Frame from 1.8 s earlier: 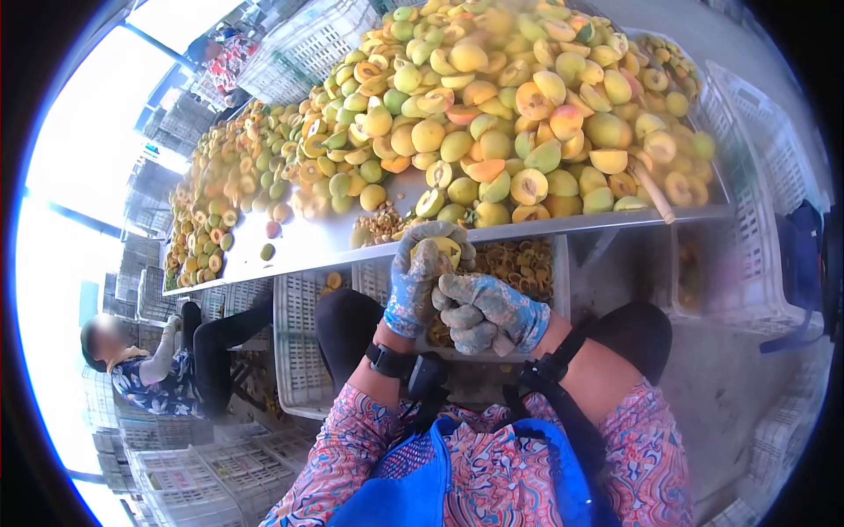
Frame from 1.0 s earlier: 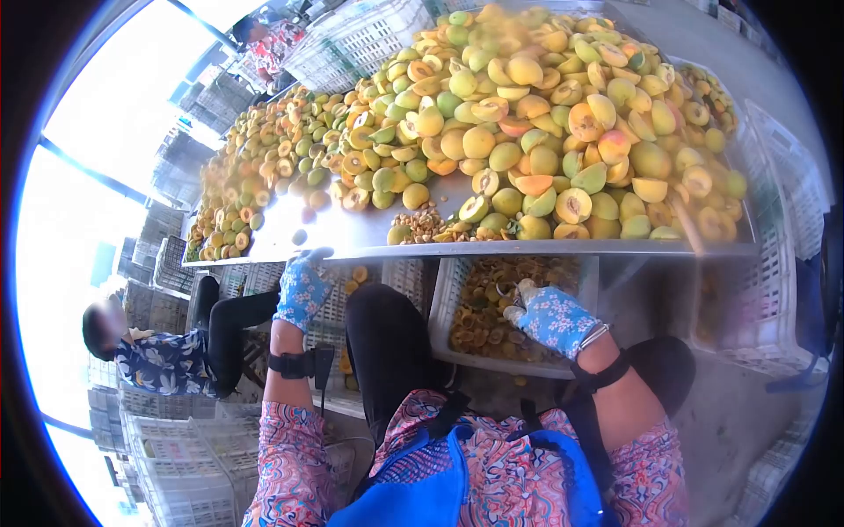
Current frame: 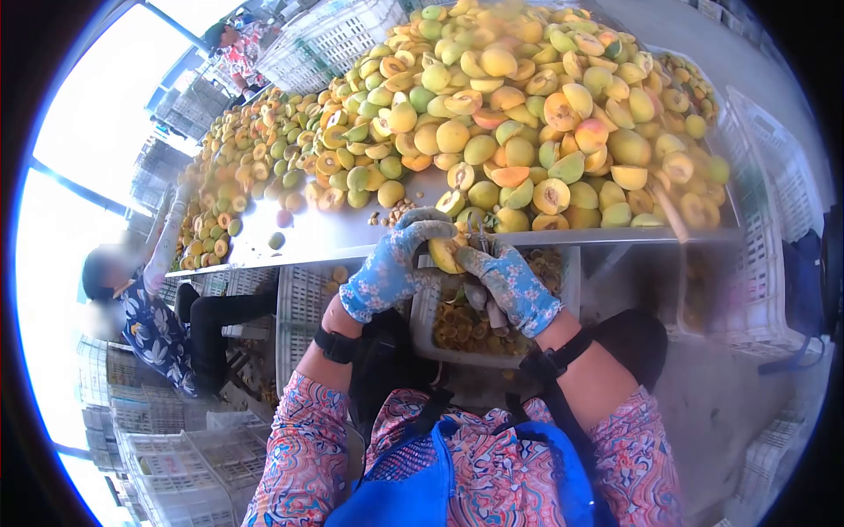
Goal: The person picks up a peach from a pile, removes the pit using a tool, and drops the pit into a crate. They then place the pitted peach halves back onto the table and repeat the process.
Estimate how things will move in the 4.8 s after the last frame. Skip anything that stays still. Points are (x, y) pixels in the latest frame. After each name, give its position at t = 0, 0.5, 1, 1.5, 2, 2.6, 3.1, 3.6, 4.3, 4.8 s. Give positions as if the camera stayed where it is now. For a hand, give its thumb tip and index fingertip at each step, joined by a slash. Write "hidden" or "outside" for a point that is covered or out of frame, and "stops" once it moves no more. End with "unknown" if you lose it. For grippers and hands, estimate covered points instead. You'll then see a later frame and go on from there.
metal pitting tool: (481, 242) (461, 251) (462, 272) (464, 277) (467, 282) (461, 279) (457, 259) (452, 216) (435, 223) (435, 230)
yellow peach half: (446, 253) (441, 260) (455, 256) (455, 257) (464, 260) (432, 270) hidden hidden hidden hidden
yellow peach half: (390, 194) (390, 194) (390, 194) (390, 194) (390, 194) (390, 194) (390, 194) (397, 192) (423, 213) (425, 211)
left hand: (445, 286)/(456, 237) (425, 231)/(438, 225) (441, 242)/(450, 230) (443, 253)/(451, 235) (448, 254)/(456, 238) (417, 243)/(435, 238) (363, 205)/(366, 194) (400, 190)/(403, 178) (413, 195)/(429, 187) (414, 193)/(431, 189)
right hand: (458, 251)/(453, 255) (453, 279)/(473, 260) (446, 290)/(453, 271) (450, 290)/(451, 304) (449, 292)/(455, 307) (469, 293)/(471, 317) (457, 283)/(464, 258) (446, 242)/(451, 239) (423, 244)/(435, 236) (421, 244)/(436, 235)

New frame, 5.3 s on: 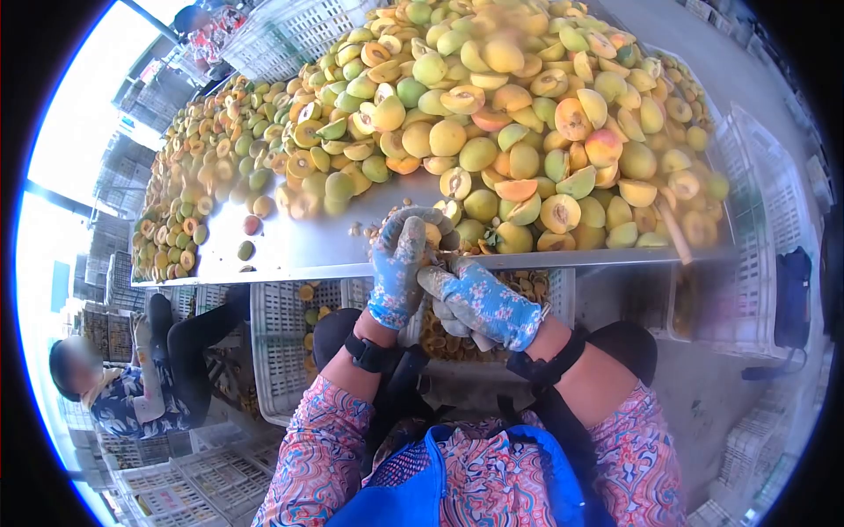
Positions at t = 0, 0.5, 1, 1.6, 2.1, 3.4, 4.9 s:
metal pitting tool: (443, 257) (455, 261) (467, 264) (472, 276) hidden (440, 270) hidden
yellow peach half: (430, 237) (441, 239) (454, 241) (456, 240) hidden hidden hidden
left hand: (417, 223)/(434, 218) (426, 224)/(444, 219) (435, 223)/(459, 224) (423, 204)/(462, 209) (311, 255)/(293, 233) (418, 224)/(450, 238) (422, 234)/(440, 251)
right hand: (423, 278)/(431, 295) (437, 270)/(445, 295) (447, 279)/(457, 304) (465, 300)/(472, 318) (492, 335)/(498, 315) (439, 298)/(452, 278) (440, 306)/(443, 297)

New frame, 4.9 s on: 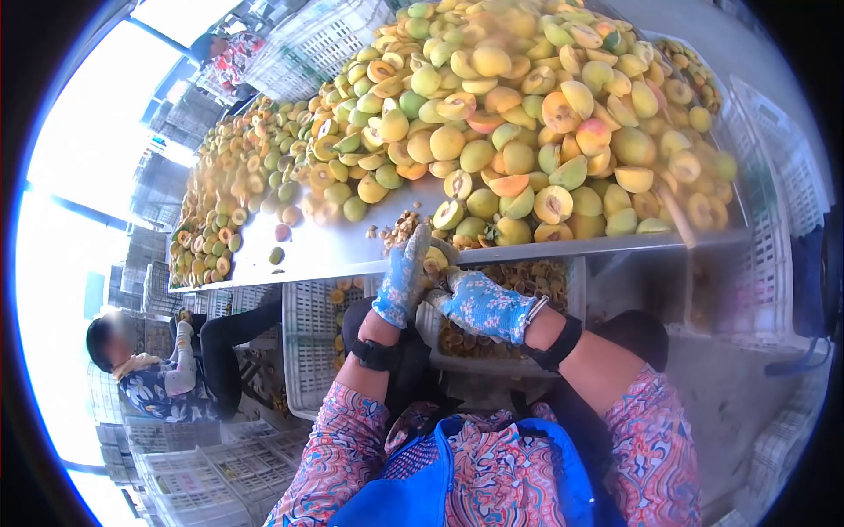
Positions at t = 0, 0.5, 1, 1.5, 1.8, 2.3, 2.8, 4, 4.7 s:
metal pitting tool: hidden (439, 283) (438, 276) (437, 268) (436, 263) (462, 264) (443, 266) (434, 245) (442, 262)
yellow peach half: (434, 261) (427, 273) (435, 255) (437, 248) (433, 240) (352, 282) hidden hidden hidden
yellow peach half: (372, 188) (372, 188) (372, 188) (372, 188) (372, 188) (372, 188) (373, 184) (420, 235) (423, 242)
left hand: (416, 231)/(437, 247) (435, 239)/(448, 256) (419, 222)/(445, 240) (411, 217)/(447, 232) (398, 203)/(440, 216) (344, 257)/(369, 260) (383, 203)/(371, 168) (410, 222)/(426, 200) (422, 236)/(427, 214)
right hand: (431, 295)/(437, 288) (436, 306)/(445, 313) (431, 282)/(449, 302) (430, 281)/(445, 296) (432, 289)/(440, 300) (464, 293)/(469, 275) (444, 286)/(450, 273) (430, 272)/(446, 257) (430, 280)/(438, 302)

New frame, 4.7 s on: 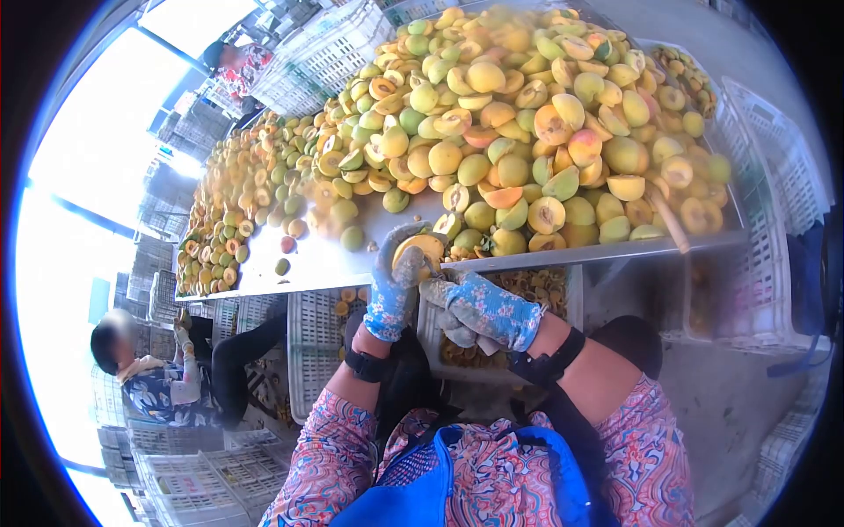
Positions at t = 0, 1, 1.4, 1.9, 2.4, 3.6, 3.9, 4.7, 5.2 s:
metal pitting tool: (437, 273) (458, 292) (487, 225) (476, 232) (449, 259) (444, 283) (445, 284) (471, 261) (500, 201)
yellow peach half: (418, 254) (329, 331) hidden hidden hidden hidden hidden hidden hidden
yellow-green peach half: (448, 227) (448, 227) (450, 220) (443, 232) (423, 263) (439, 267) (437, 260) hidden hidden
yellow peach half: (444, 157) (444, 157) (444, 157) (444, 157) (444, 157) (444, 157) (444, 157) (445, 156) (453, 213)
left hand: (418, 248)/(423, 228) (331, 271)/(326, 254) (457, 237)/(455, 210) (458, 229)/(456, 228) (403, 226)/(440, 235) (416, 235)/(443, 248) (410, 220)/(441, 232) (446, 175)/(429, 142) (450, 241)/(460, 200)
right hand: (425, 290)/(433, 311) (460, 315)/(473, 316) (476, 244)/(484, 254) (459, 257)/(472, 257) (446, 280)/(457, 267) (436, 308)/(449, 317) (442, 308)/(450, 314) (475, 290)/(481, 267) (485, 213)/(485, 225)

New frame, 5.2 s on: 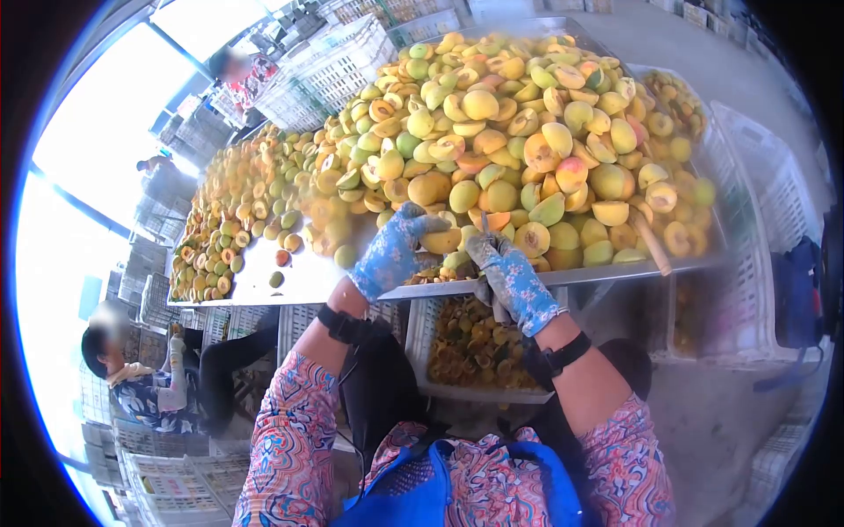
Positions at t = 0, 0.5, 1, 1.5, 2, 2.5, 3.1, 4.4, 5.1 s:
metal pitting tool: (485, 229) (457, 256) (436, 288) (435, 293) hidden hidden (424, 331) (441, 275) (433, 292)
yellow peach half: (440, 238) (417, 275) (425, 281) (423, 281) (431, 279) (431, 285) (333, 332) hidden hidden
orange-yellow peach half: (429, 188) (429, 188) (429, 188) (429, 188) (429, 188) (429, 188) (429, 188) (422, 269) (427, 281)
left hand: (437, 265)/(447, 227) (412, 254)/(420, 246) (411, 259)/(422, 252) (412, 268)/(423, 253) (423, 269)/(432, 253) (410, 265)/(438, 256) (342, 308)/(350, 308) (401, 248)/(423, 240) (414, 251)/(435, 258)
right hand: (470, 241)/(470, 252) (447, 277)/(454, 260) (431, 310)/(448, 292) (426, 305)/(432, 321) (430, 306)/(433, 326) (440, 305)/(439, 332) (434, 358)/(434, 368) (433, 299)/(450, 286) (425, 313)/(437, 300)

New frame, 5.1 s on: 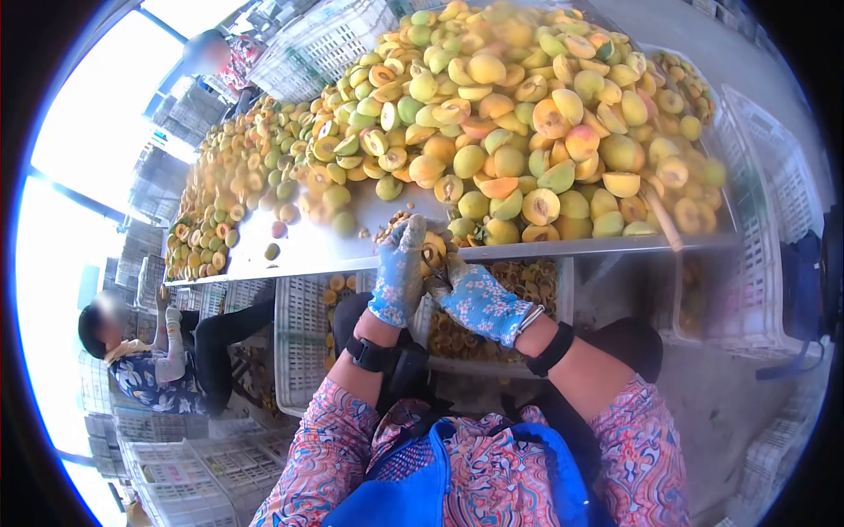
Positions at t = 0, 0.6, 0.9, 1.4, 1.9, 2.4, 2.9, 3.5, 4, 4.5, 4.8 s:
metal pitting tool: (437, 263) (432, 267) (438, 273) (434, 276) (439, 275) (440, 276) (441, 274) (441, 277) (452, 260) (462, 244) (442, 254)
orange-yellow peach half: (431, 252) (417, 258) (431, 259) (427, 262) (431, 257) (431, 251) (432, 250) (426, 251) (320, 319) hidden hidden
orange-yellow peach half: (426, 169) (426, 169) (426, 169) (426, 169) (426, 169) (426, 169) (426, 169) (426, 169) (426, 169) (419, 166) (427, 226)
left hand: (417, 219)/(439, 227) (396, 235)/(410, 228) (414, 239)/(418, 231) (411, 239)/(426, 229) (416, 235)/(428, 227) (421, 239)/(431, 227) (416, 239)/(432, 228) (402, 228)/(431, 222) (322, 265)/(307, 244) (421, 170)/(413, 152) (407, 206)/(426, 197)
right hand: (428, 286)/(441, 271) (432, 290)/(448, 271) (430, 293)/(444, 277) (428, 296)/(442, 285) (428, 292)/(438, 276) (421, 295)/(431, 300) (424, 290)/(439, 301) (427, 294)/(442, 303) (473, 325)/(482, 305) (461, 277)/(468, 272) (433, 268)/(449, 252)

